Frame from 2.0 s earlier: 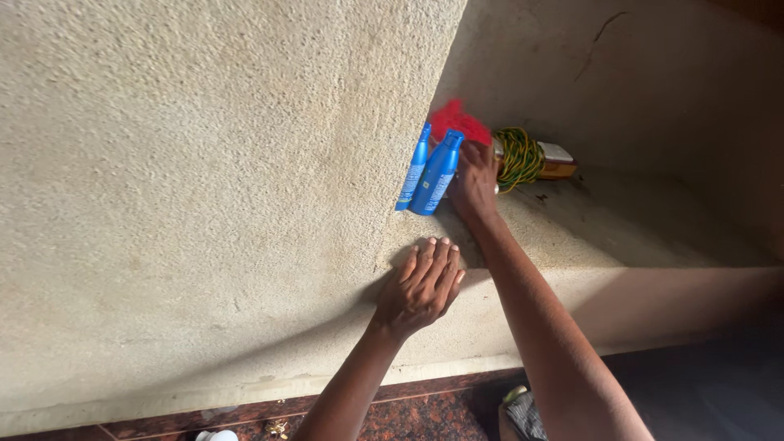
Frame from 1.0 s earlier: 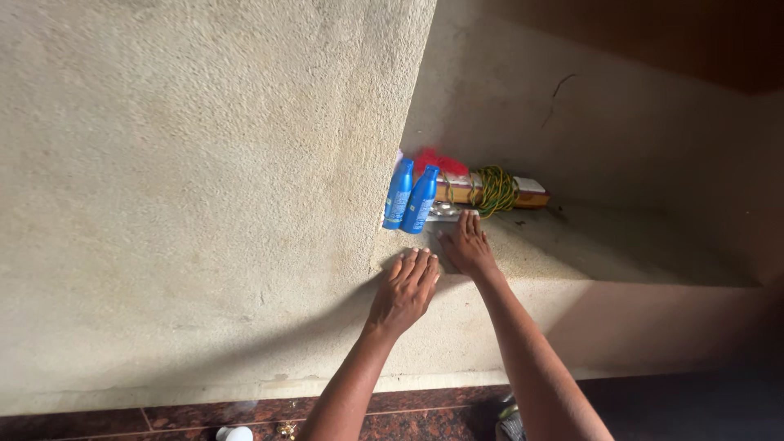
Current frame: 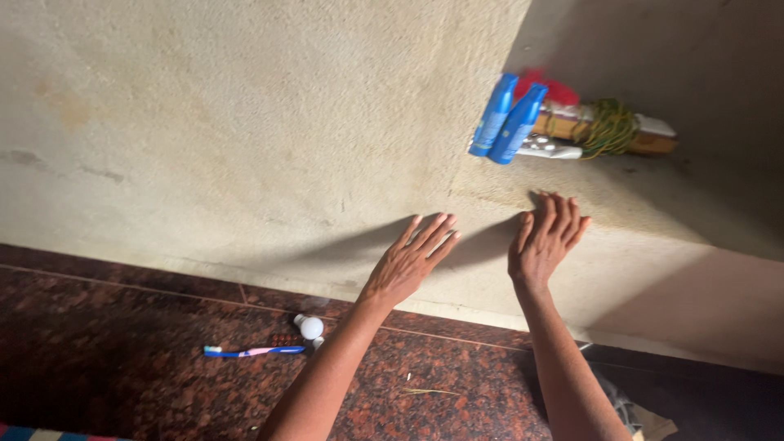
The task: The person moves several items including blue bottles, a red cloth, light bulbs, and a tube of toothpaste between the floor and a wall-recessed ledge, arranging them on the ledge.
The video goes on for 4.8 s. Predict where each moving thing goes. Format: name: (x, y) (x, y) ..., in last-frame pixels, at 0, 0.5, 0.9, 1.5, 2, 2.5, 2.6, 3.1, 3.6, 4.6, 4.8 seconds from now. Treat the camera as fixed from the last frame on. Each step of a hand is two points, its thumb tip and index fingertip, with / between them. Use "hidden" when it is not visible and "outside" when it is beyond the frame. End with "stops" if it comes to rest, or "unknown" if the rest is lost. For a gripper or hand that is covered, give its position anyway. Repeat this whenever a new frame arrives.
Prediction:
small brass metal pieces: (345, 328) (345, 328) (358, 330) (377, 333) (392, 335) (398, 329) (406, 332) (415, 339) (409, 321) (466, 239) (493, 229)
left hand: (414, 248)/(458, 230) (336, 329)/(362, 305) (348, 340)/(364, 323) (364, 349)/(371, 333) (395, 336)/(400, 322) (392, 326)/(397, 324) (390, 329)/(381, 331) (366, 354)/(380, 335) (402, 329)/(417, 312) (456, 248)/(467, 233) (476, 239)/(488, 224)
right hand: (525, 215)/(540, 196) (530, 215)/(549, 197) (531, 216)/(551, 196) (440, 286)/(458, 265) (398, 344)/(402, 321) (407, 344)/(409, 327) (409, 341)/(412, 321) (411, 345)/(412, 326) (417, 334)/(422, 318) (548, 191)/(548, 176) (545, 192)/(549, 173)

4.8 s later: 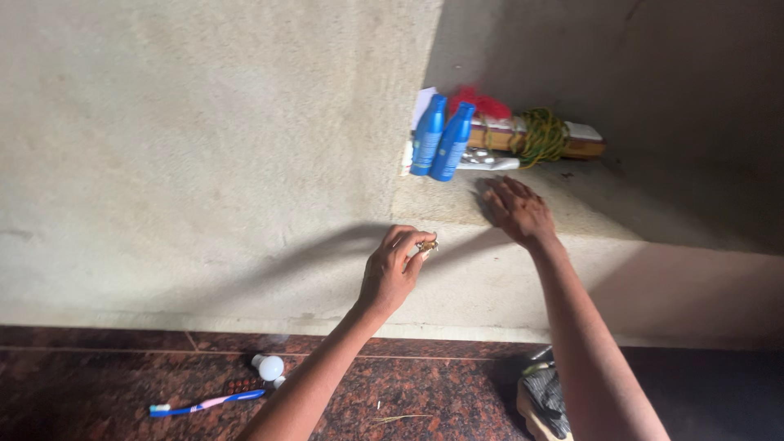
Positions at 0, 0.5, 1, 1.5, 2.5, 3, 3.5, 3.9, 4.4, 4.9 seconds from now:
small brass metal pieces: (428, 245) (474, 189) hidden hidden hidden hidden hidden hidden hidden hidden
left hand: (421, 254)/(430, 238) (457, 192)/(466, 179) (452, 185)/(467, 159) (457, 188)/(460, 177) (458, 207)/(459, 201) (470, 205)/(458, 201) (469, 206)/(456, 192) (465, 215)/(452, 193) (409, 244)/(442, 216) (345, 328)/(373, 300)
right hand: (487, 198)/(490, 178) (481, 196)/(498, 172) (478, 199)/(492, 176) (477, 199)/(483, 187) (473, 164)/(470, 154) (464, 177)/(469, 153) (475, 194)/(487, 173) (472, 205)/(474, 184) (461, 229)/(479, 203) (399, 300)/(407, 263)

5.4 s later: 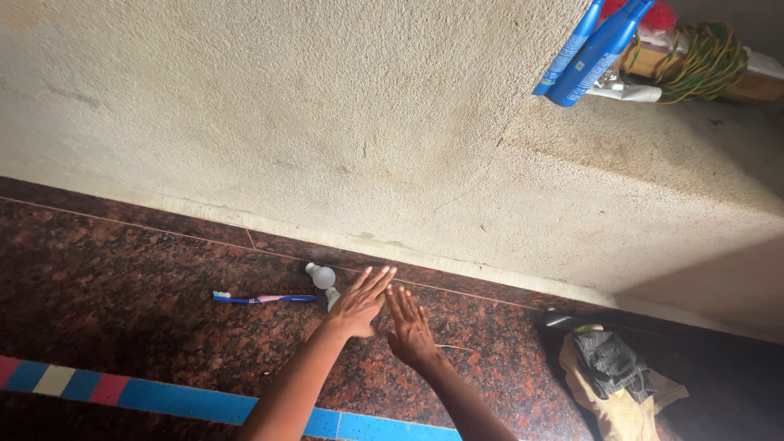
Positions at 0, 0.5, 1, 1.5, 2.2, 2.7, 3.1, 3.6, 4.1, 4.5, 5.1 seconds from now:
blue and black socket adapter: (370, 316) (370, 316) (433, 290) (490, 267) (655, 155) (673, 95) (653, 78) (637, 78) (628, 82) (626, 87) (622, 86)
left hand: (375, 339)/(382, 286) (363, 334)/(374, 294) (390, 322)/(387, 301) (476, 258)/(480, 246) (607, 172)/(580, 148) (613, 173)/(578, 134) (621, 172)/(584, 129) (616, 173)/(580, 133) stops
right hand: (381, 330)/(392, 291) (394, 344)/(392, 311) (394, 338)/(400, 304) (480, 272)/(493, 246) (612, 173)/(650, 142) (643, 123)/(678, 87) (637, 106)/(657, 72) (640, 110)/(643, 74) (638, 111)/(646, 69) (664, 107)/(648, 104) (642, 104)/(636, 95)

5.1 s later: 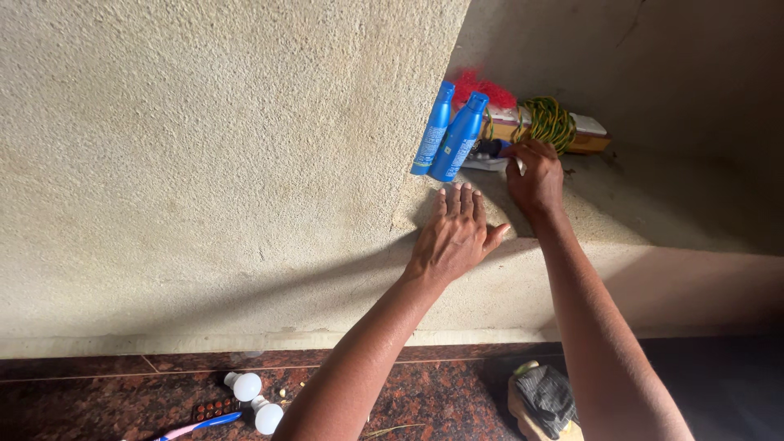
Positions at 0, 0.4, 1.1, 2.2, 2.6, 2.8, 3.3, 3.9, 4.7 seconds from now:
white light bulb: (268, 416) (268, 416) (268, 416) (268, 416) (268, 416) (268, 416) (268, 416) (268, 416) (304, 420)
left hand: (506, 229)/(470, 193) (503, 227)/(470, 192) (475, 244)/(469, 203) (380, 259)/(449, 243) (354, 272)/(423, 255) (338, 283)/(398, 262) (257, 360)/(320, 326) (246, 395)/(290, 362) (283, 407)/(296, 390)
right hand: (514, 160)/(508, 153) (512, 167)/(507, 165) (501, 213)/(504, 190) (478, 271)/(509, 217) (469, 273)/(517, 220) (453, 281)/(530, 233) (340, 389)/(358, 329) outside/(272, 408) outside/(297, 416)

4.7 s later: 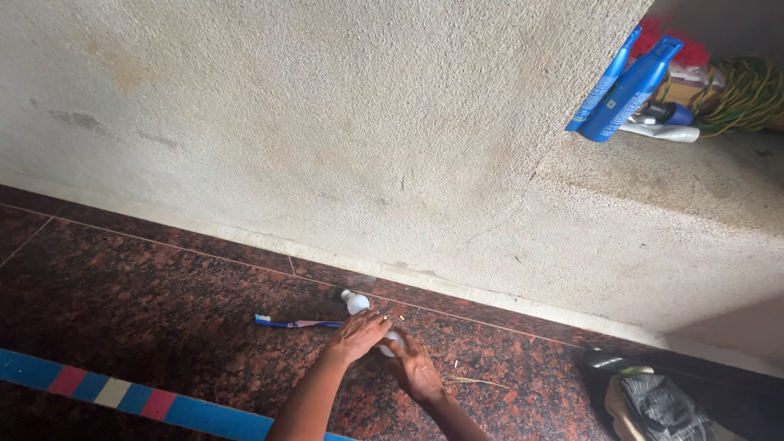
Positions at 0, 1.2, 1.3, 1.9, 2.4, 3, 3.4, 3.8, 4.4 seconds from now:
white light bulb: (390, 343) (466, 329) (471, 330) (508, 330) (551, 328) (594, 315) (620, 309) (646, 273) (708, 164)
left hand: (373, 330)/(385, 319) (452, 336)/(444, 299) (471, 331)/(471, 309) (493, 321)/(506, 304) (518, 271)/(554, 250) (591, 302)/(604, 279) (550, 236)/(592, 223) (610, 189)/(617, 186) (631, 187)/(608, 160)
right hand: (387, 366)/(384, 339) (482, 329)/(472, 316) (491, 326)/(475, 315) (508, 335)/(507, 313) (573, 327)/(548, 306) (630, 319)/(582, 305) (655, 311)/(607, 289) (643, 289)/(663, 259) (695, 178)/(743, 155)

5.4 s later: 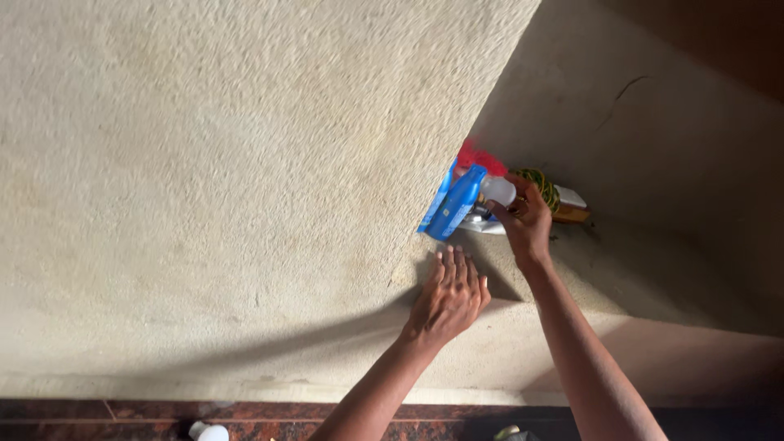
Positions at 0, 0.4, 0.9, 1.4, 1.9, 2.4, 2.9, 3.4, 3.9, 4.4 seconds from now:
white light bulb: (497, 191) (464, 154) hidden hidden hidden hidden hidden hidden hidden hidden
left hand: (484, 281)/(464, 255) (481, 291)/(462, 265) (484, 293)/(467, 264) (484, 295)/(467, 268) (483, 295)/(468, 267) (484, 295)/(471, 267) (486, 295)/(471, 266) (484, 292)/(466, 266) (490, 289)/(469, 259) (499, 305)/(475, 263)
right hand: (492, 204)/(507, 177) (459, 168)/(472, 140) (448, 142)/(434, 139) (433, 173)/(431, 156) (436, 179)/(433, 167) (438, 183)/(433, 176) (455, 171)/(451, 151) (486, 199)/(490, 192) (488, 252)/(491, 245) (481, 268)/(479, 253)

